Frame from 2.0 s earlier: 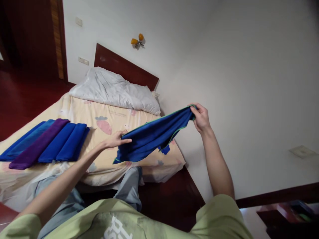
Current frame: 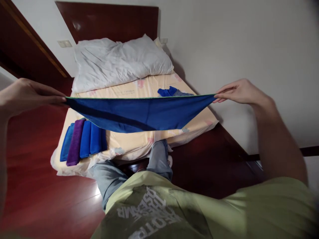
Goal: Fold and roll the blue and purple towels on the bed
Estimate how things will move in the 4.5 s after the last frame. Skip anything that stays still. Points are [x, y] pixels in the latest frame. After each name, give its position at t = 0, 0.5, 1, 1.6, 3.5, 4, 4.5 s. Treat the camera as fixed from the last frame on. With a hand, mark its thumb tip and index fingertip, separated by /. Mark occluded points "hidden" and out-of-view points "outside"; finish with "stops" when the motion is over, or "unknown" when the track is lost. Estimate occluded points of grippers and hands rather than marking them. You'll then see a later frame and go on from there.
blue towel with green trim: [142, 114] [145, 106] [141, 99] [144, 129] [143, 126] stops
left hand: [63, 98]/[60, 95] [99, 82]/[91, 85] unknown
right hand: [212, 95]/[214, 96] [190, 79]/[192, 80] [191, 96]/[189, 94] [180, 135]/[178, 135] [159, 108]/[158, 105] [161, 108]/[163, 108] [152, 148]/[153, 148]

